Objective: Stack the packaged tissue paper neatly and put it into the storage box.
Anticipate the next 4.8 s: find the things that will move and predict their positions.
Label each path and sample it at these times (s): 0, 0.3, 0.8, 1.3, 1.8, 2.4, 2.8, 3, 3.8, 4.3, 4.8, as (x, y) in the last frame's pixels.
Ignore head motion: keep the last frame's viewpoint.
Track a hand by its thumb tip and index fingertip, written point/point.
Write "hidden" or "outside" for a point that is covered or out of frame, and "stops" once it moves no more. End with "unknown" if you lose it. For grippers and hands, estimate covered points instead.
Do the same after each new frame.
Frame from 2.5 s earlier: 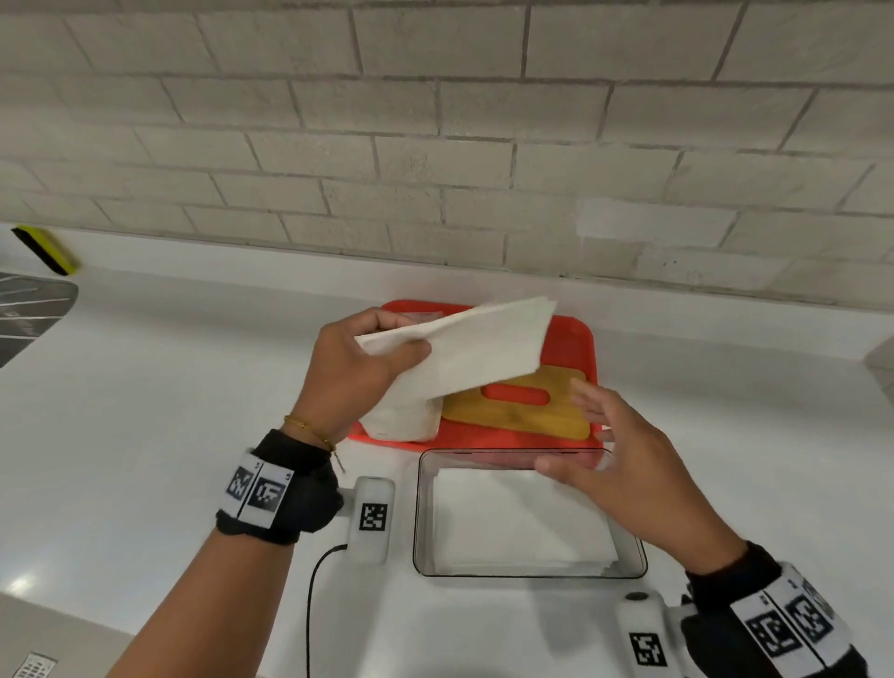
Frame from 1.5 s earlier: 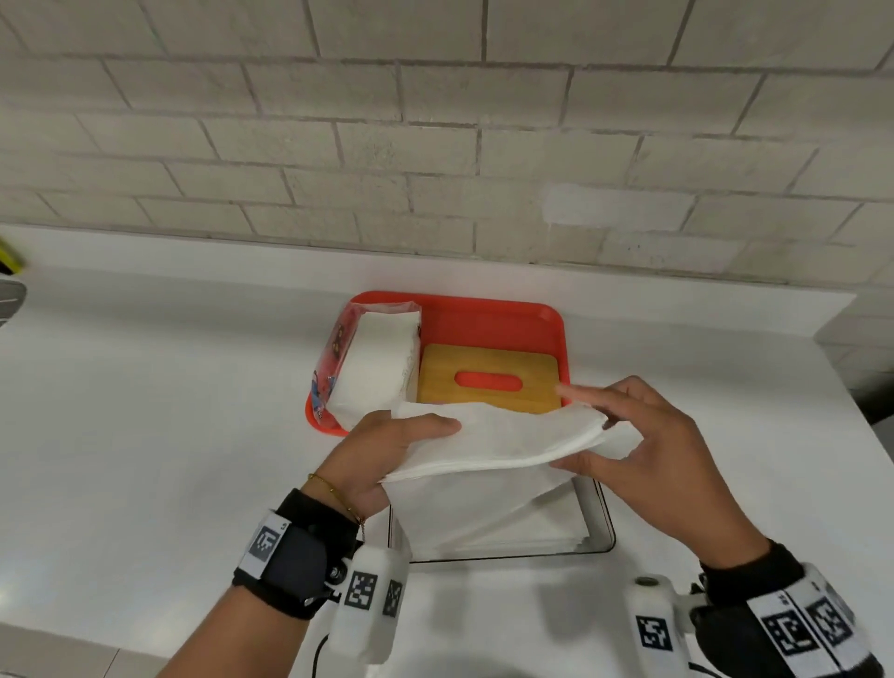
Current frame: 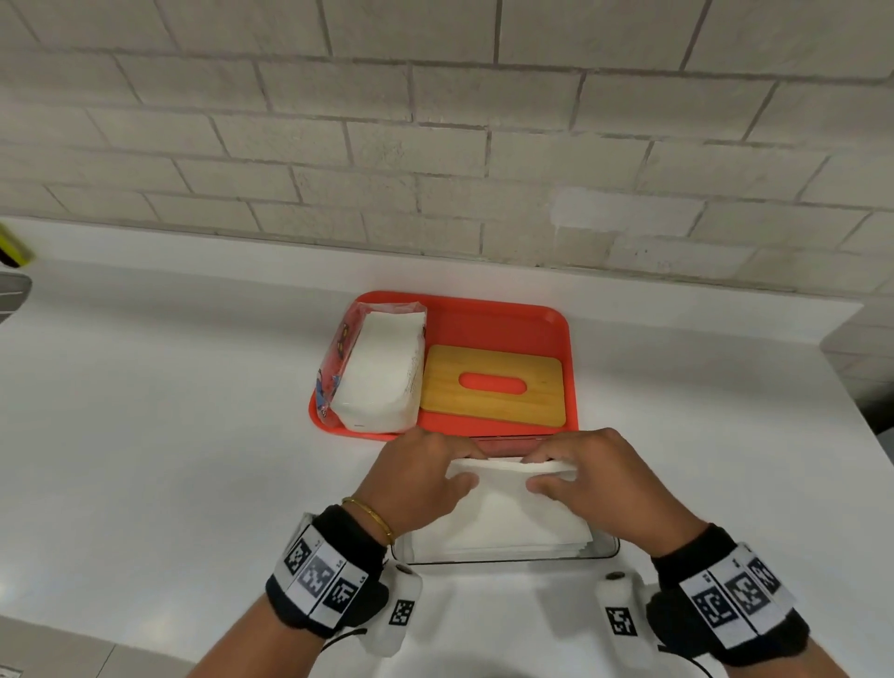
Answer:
bunch of white tissues: hidden hidden hidden hidden hidden (385, 360) (386, 359) (386, 358) (365, 343) (475, 448) (496, 484)
left hand: (482, 472)/(490, 453) (468, 485)/(477, 457) (452, 481)/(440, 437) (457, 486)/(443, 446) (469, 505)/(469, 487) (365, 389)/(353, 373) (373, 389)/(350, 363) (370, 380)/(349, 358) (366, 339)/(362, 322) (437, 428)/(439, 412) (457, 497)/(462, 449)
right hand: (528, 485)/(520, 463) (548, 485)/(537, 460) (561, 470)/(548, 447) (561, 466)/(546, 440) (534, 499)/(524, 470) (588, 455)/(565, 431) (590, 454)/(565, 435) (589, 458)/(561, 437) (535, 447)/(549, 395) (527, 464)/(523, 437) (531, 501)/(521, 451)

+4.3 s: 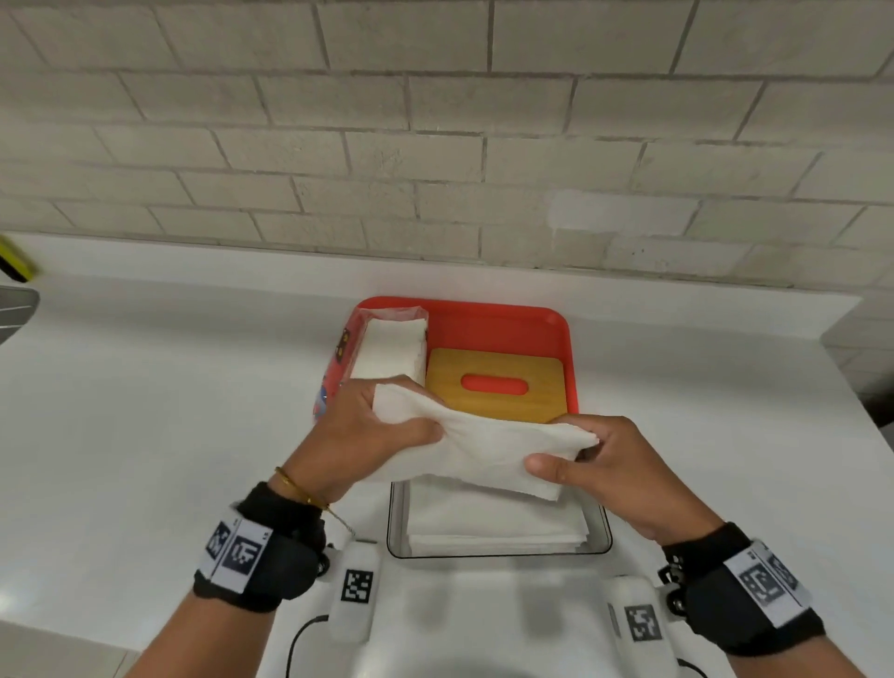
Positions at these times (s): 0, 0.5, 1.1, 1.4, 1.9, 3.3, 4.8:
bunch of white tissues: (478, 447) (500, 483) (498, 481) (495, 461) (498, 491) stops
bunch of white tissues: hidden hidden hidden hidden hidden (391, 363) (382, 339)
left hand: (439, 429)/(441, 413) (461, 497)/(465, 449) (449, 483)/(455, 452) (444, 456)/(434, 419) (452, 486)/(439, 451) (378, 392)/(353, 374) (383, 340)/(374, 331)
right hand: (529, 462)/(524, 435) (535, 500)/(523, 450) (526, 477)/(525, 456) (541, 452)/(540, 425) (544, 471)/(533, 436) (585, 454)/(563, 436) (537, 455)/(544, 399)

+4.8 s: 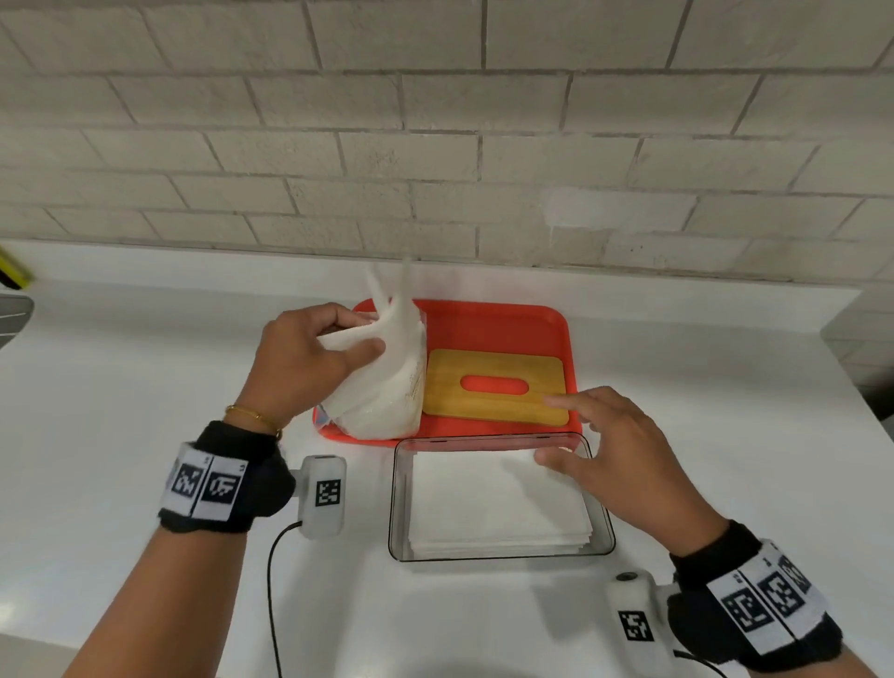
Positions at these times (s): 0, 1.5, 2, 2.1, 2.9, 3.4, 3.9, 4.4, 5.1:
bunch of white tissues: (380, 343) (498, 488) (496, 493) stops
bunch of white tissues: hidden hidden hidden hidden hidden hidden (388, 365) (390, 366) (398, 342)
left hand: (381, 343)/(372, 334) (450, 474)/(437, 420) (447, 479)/(437, 427) (445, 482)/(438, 429) (467, 498)/(473, 469) (442, 447)/(445, 444) (378, 397)/(348, 388) (377, 392)/(355, 388) (381, 346)/(373, 335)
right hand: (538, 456)/(544, 399) (547, 473)/(544, 429) (541, 482)/(548, 428) (541, 488)/(549, 434) (554, 505)/(514, 484) (538, 500)/(527, 493) (586, 457)/(567, 438) (585, 458)/(566, 436) (544, 449)/(556, 401)

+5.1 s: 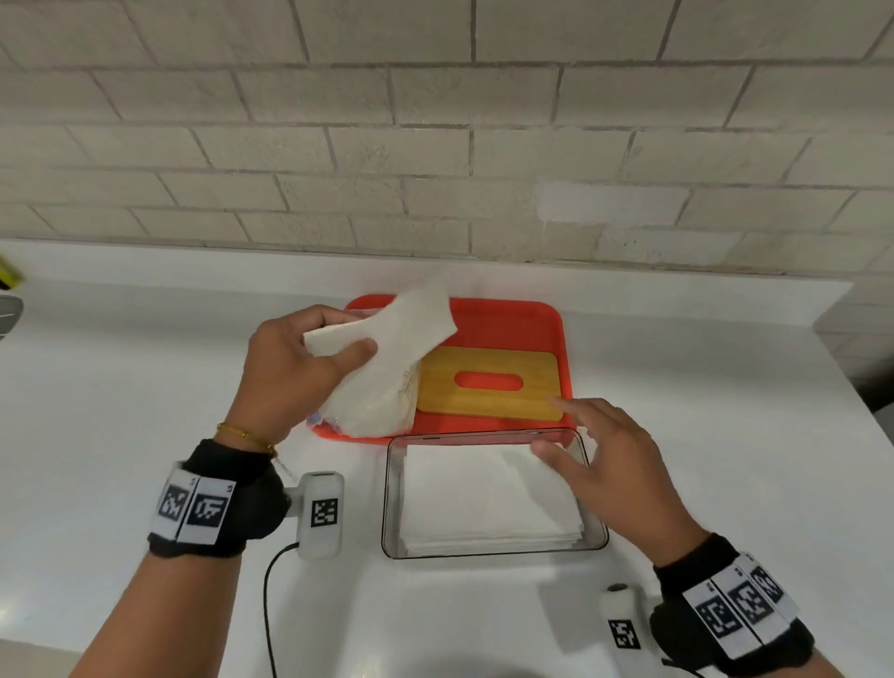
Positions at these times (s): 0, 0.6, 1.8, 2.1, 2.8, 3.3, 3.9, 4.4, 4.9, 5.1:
bunch of white tissues: (388, 338) (486, 447) (502, 476) (498, 469) (497, 460) (493, 481) (491, 488) stops
left hand: (372, 343)/(363, 332) (443, 425)/(438, 399) (465, 488)/(448, 473) (453, 480)/(442, 456) (436, 460)/(430, 424) (430, 490)/(417, 418) (445, 481)/(448, 429) (462, 502)/(484, 460) (471, 490)/(472, 468) (391, 379)/(397, 380)
right hand: (536, 445)/(549, 397) (548, 463)/(536, 411) (538, 507)/(530, 448) (536, 483)/(539, 454) (554, 457)/(556, 426) (538, 458)/(533, 430) (523, 491)/(533, 444) (511, 510)/(486, 474) (518, 504)/(498, 476) (559, 466)/(541, 444)

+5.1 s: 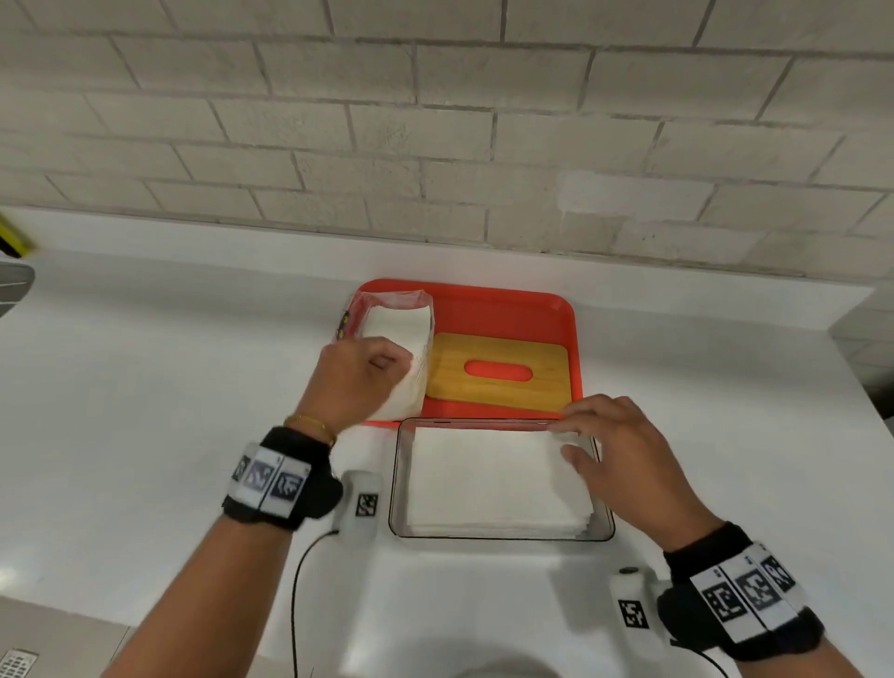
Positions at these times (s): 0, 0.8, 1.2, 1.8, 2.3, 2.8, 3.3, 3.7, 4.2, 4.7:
bunch of white tissues: (395, 347) (394, 347) (394, 346) (394, 347) (390, 348) (481, 435) (502, 449) (500, 452) (500, 466) (500, 472)
left hand: (404, 363)/(410, 364) (392, 377)/(359, 365) (389, 378)/(366, 379) (388, 373)/(360, 357) (384, 347)/(367, 325) (451, 409)/(482, 350) (462, 443)/(461, 424) (451, 459)/(452, 426) (460, 457)/(431, 392) (456, 465)/(425, 390)
right hand: (568, 457)/(551, 435) (575, 458)/(562, 412) (572, 459)/(562, 412) (571, 462)/(562, 411) (561, 457)/(559, 407) (500, 483)/(547, 330) (549, 458)/(543, 442) (552, 473)/(543, 435) (554, 473)/(561, 418) (557, 480)/(559, 417)

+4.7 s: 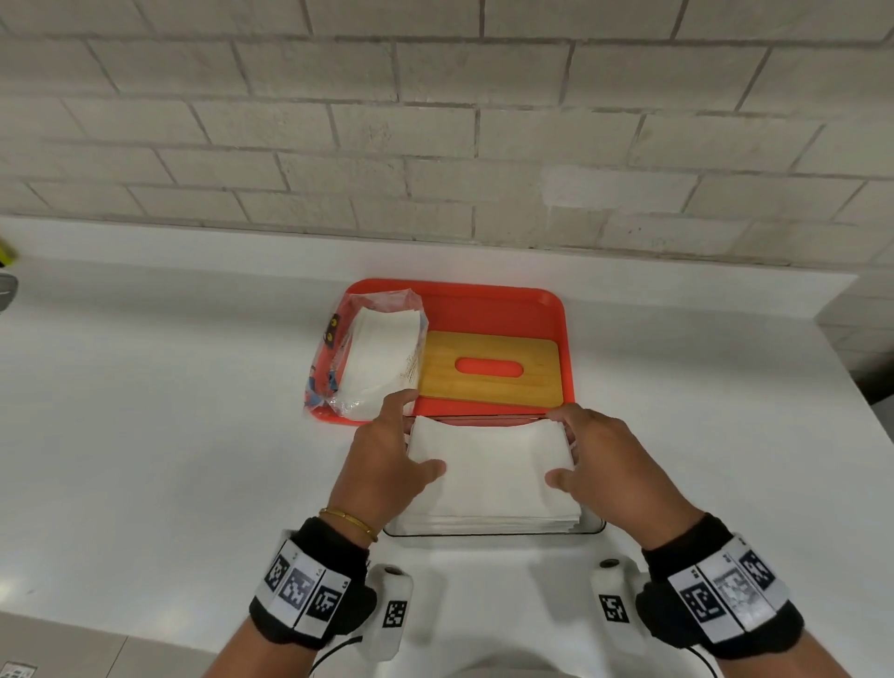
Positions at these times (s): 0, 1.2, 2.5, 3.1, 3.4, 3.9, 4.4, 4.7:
bunch of white tissues: hidden (382, 347) (377, 329) (497, 470) (483, 452) (492, 464) (491, 468) (496, 471)
left hand: (447, 462)/(415, 389) (405, 395)/(409, 385) (364, 336)/(366, 317) (455, 466)/(464, 442) (425, 453)/(422, 418) (435, 445)/(406, 400) (435, 442)/(419, 398) (463, 491)/(467, 457)
right hand: (548, 475)/(549, 412) (529, 491)/(521, 443) (522, 452)/(532, 383) (538, 486)/(529, 464) (547, 465)/(575, 472) (551, 460)/(566, 455) (555, 462)/(564, 424) (548, 466)/(542, 427)

